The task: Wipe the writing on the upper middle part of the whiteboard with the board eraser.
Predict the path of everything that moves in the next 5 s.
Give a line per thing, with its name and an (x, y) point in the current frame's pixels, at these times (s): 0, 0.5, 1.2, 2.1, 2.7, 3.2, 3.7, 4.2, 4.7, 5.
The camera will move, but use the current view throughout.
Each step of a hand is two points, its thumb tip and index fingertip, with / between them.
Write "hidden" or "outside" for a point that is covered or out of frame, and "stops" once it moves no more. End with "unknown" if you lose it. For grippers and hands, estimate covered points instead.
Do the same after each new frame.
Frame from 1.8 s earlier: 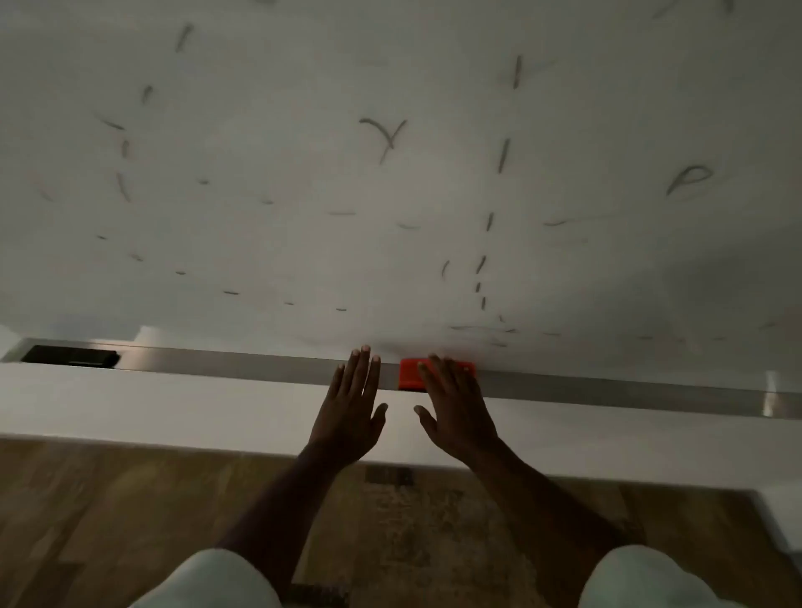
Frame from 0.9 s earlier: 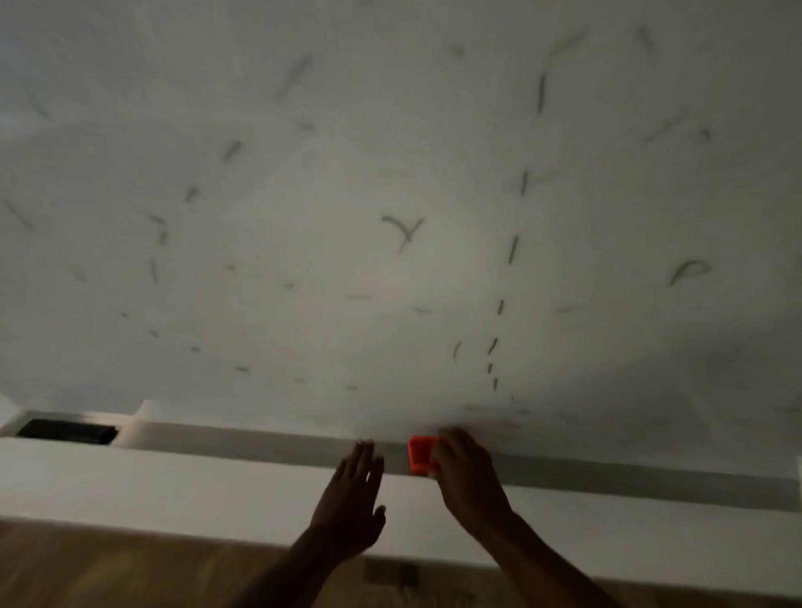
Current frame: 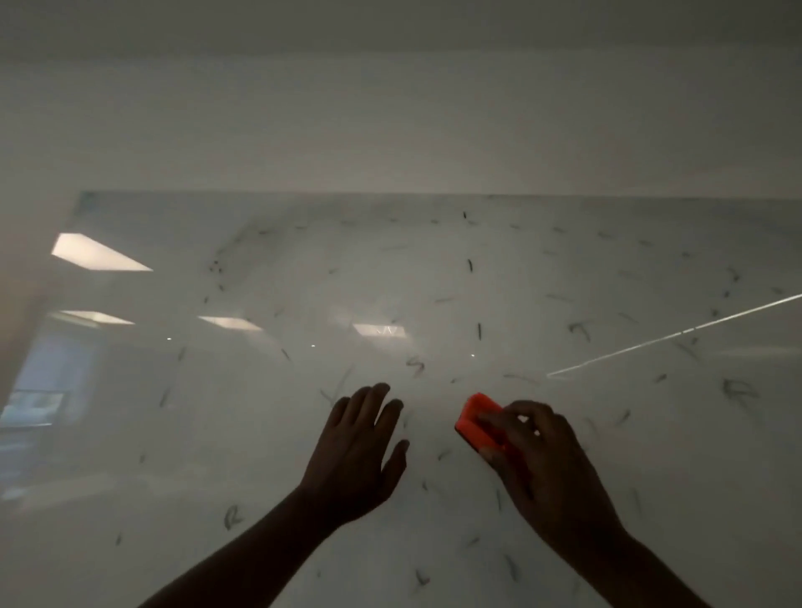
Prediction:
red board eraser: (491, 434) (446, 296) (422, 304) (553, 271) (473, 252) (426, 236) (465, 239) (427, 263) (310, 324) (378, 239)
left hand: (402, 441)/(393, 410) (361, 314)/(357, 278) (363, 316)/(358, 275) (418, 319)/(415, 282) (419, 321)/(416, 280) (413, 330)/(407, 291) (410, 329)/(403, 292) (406, 333)/(402, 295) (244, 370)/(233, 348) (245, 371)/(233, 349)
right hand: (490, 444)/(487, 410) (433, 301)/(442, 279) (408, 321)/(415, 293) (528, 292)/(542, 263) (469, 271)/(470, 235) (429, 253)/(416, 221) (478, 250)/(473, 215) (421, 283)/(414, 244) (313, 342)/(303, 311) (367, 257)/(377, 228)

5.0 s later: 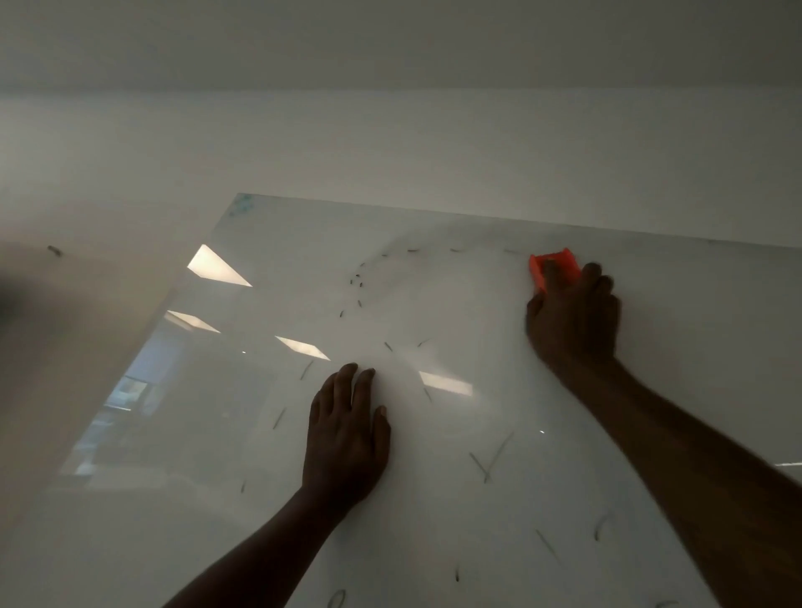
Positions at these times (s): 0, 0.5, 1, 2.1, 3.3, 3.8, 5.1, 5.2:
red board eraser: (556, 276) (502, 269) (444, 239) (374, 308) (319, 389) (422, 398) (502, 255) (520, 239)
left hand: (380, 409)/(365, 378) (379, 410)/(361, 380) (379, 411)/(363, 379) (363, 410)/(356, 376) (234, 387)/(234, 357) (301, 365)/(297, 338) (424, 345)/(424, 322) (423, 345)/(423, 322)
right hand: (544, 296)/(561, 263) (469, 304)/(477, 266) (424, 257)/(435, 229) (373, 335)/(369, 300) (343, 392)/(330, 351) (432, 429)/(414, 379) (501, 267)/(505, 231) (511, 254)/(523, 223)

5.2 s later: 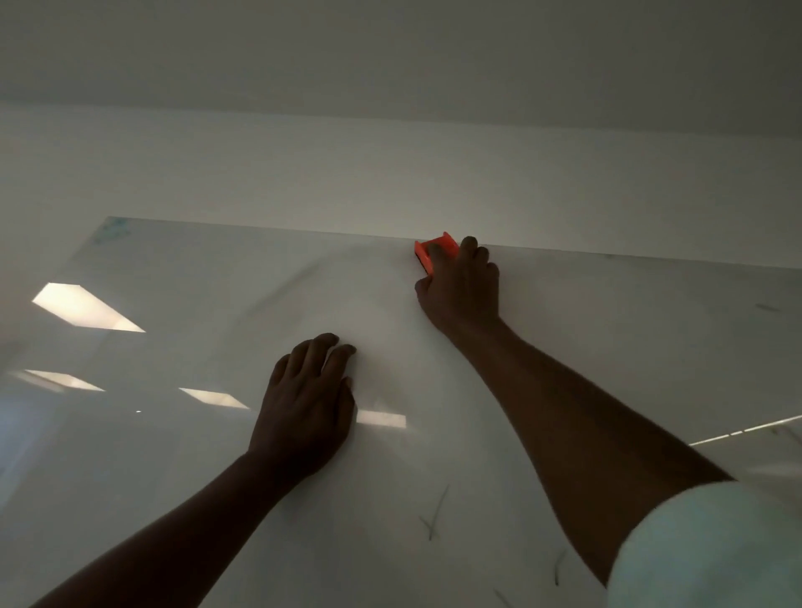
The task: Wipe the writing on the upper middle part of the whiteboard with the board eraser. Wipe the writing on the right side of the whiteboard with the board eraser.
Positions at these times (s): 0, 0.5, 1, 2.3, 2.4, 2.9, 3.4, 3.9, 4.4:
red board eraser: (441, 259) (419, 379) (431, 486) outside (639, 596) outside (799, 484) (701, 356) (697, 335)
left hand: (346, 382)/(345, 355) (342, 382)/(341, 352) (341, 385)/(340, 354) (507, 453)/(505, 417) (508, 454)/(506, 415) (574, 444)/(557, 412) (669, 427)/(647, 400) (692, 433)/(658, 395) (689, 431)/(655, 393)
right hand: (433, 274)/(443, 243) (405, 438)/(407, 381) (422, 533)/(421, 467) outside outside/(615, 567) outside/(642, 568) outside/(773, 453) (729, 367)/(715, 324) (694, 357)/(683, 315)

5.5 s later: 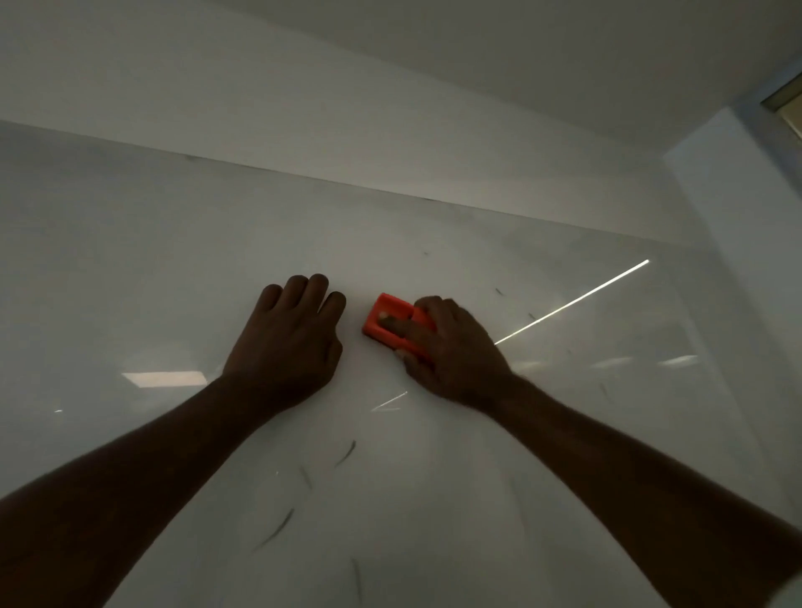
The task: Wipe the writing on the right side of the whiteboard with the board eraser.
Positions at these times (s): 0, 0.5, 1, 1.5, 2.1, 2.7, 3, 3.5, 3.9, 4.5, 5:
red board eraser: (405, 328) (424, 275) (468, 366) (568, 315) (621, 423) (616, 370) (629, 437) (495, 349) (683, 541) (625, 543) outside
left hand: (324, 334)/(320, 313) (323, 334)/(320, 310) (405, 358)/(401, 336) (433, 369)/(424, 344) (434, 370)/(425, 346) (454, 407)/(452, 381) (454, 408)/(452, 381) (455, 406)/(451, 383) (490, 453)/(489, 429) (505, 465)/(503, 444) (538, 562)/(544, 526)
right hand: (411, 332)/(405, 292) (421, 290)/(424, 254) (477, 372)/(483, 331) (556, 322)/(572, 295) (612, 429)/(638, 403) (597, 373)/(618, 357) (630, 460)/(652, 432) (481, 367)/(490, 328) (662, 541)/(699, 520) (604, 549)/(637, 517) outside

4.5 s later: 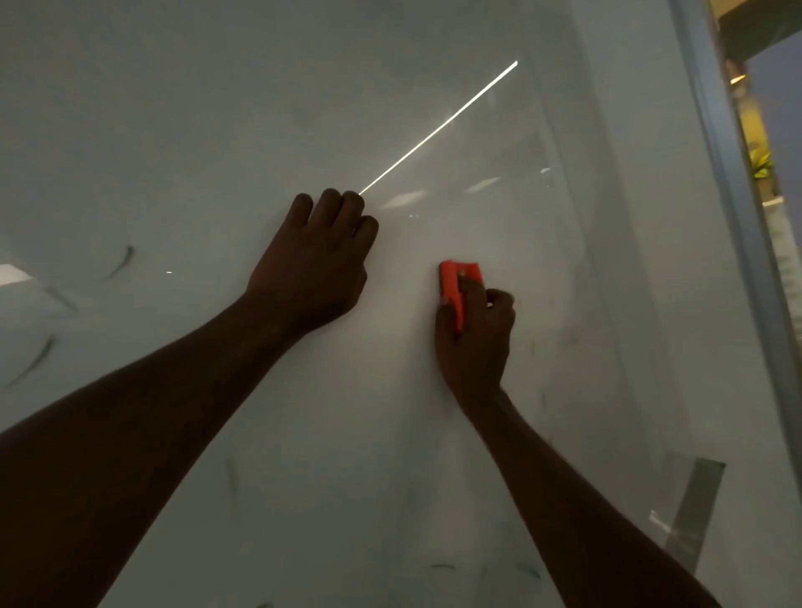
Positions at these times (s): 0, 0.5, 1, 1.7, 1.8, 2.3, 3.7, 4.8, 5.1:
red board eraser: (462, 297) (522, 347) (562, 305) (499, 399) (525, 397) (529, 390) (567, 479) (589, 583) (548, 564)
left hand: (346, 251)/(343, 231) (388, 330)/(392, 300) (424, 344)/(425, 315) (423, 346)/(423, 316) (423, 345)/(423, 315) (423, 343)/(425, 316) (416, 457)/(424, 424) (421, 452)/(426, 425) (423, 468)/(432, 431)
right hand: (445, 306)/(472, 275) (502, 357)/(528, 334) (552, 308)/(571, 290) (496, 415)/(507, 380) (516, 411)/(525, 380) (526, 395)/(536, 375) (557, 474)/(581, 462) (598, 559)/(610, 560) (543, 533)/(562, 528)

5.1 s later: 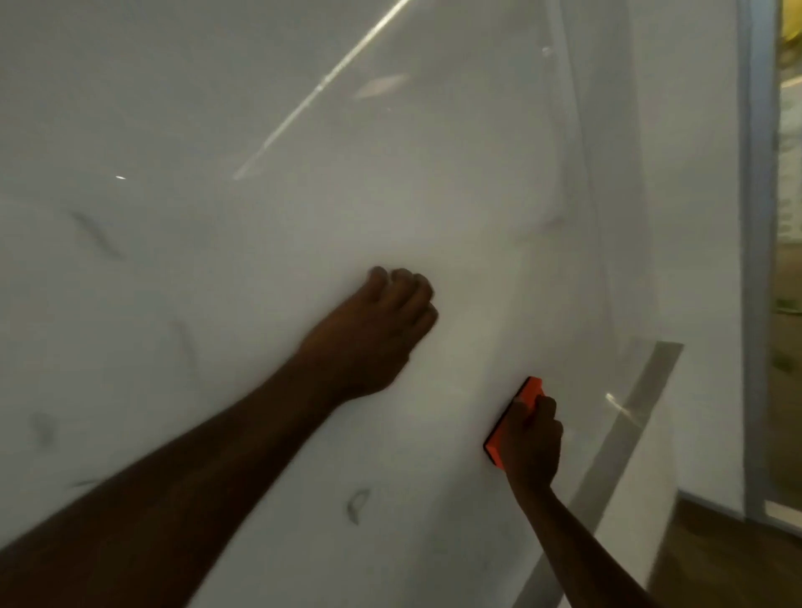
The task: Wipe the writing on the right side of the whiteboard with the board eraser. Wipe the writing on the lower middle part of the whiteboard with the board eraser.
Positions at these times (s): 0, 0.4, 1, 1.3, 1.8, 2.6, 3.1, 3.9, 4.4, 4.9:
red board eraser: (514, 421) (312, 331) outside outside outside outside outside outside (178, 538) (116, 488)
left hand: (395, 336)/(404, 302) (240, 326)/(249, 265) unknown
right hand: (511, 396)/(528, 393) (263, 321)/(306, 270) outside outside outside outside outside outside outside/(162, 538) (76, 526)/(128, 441)

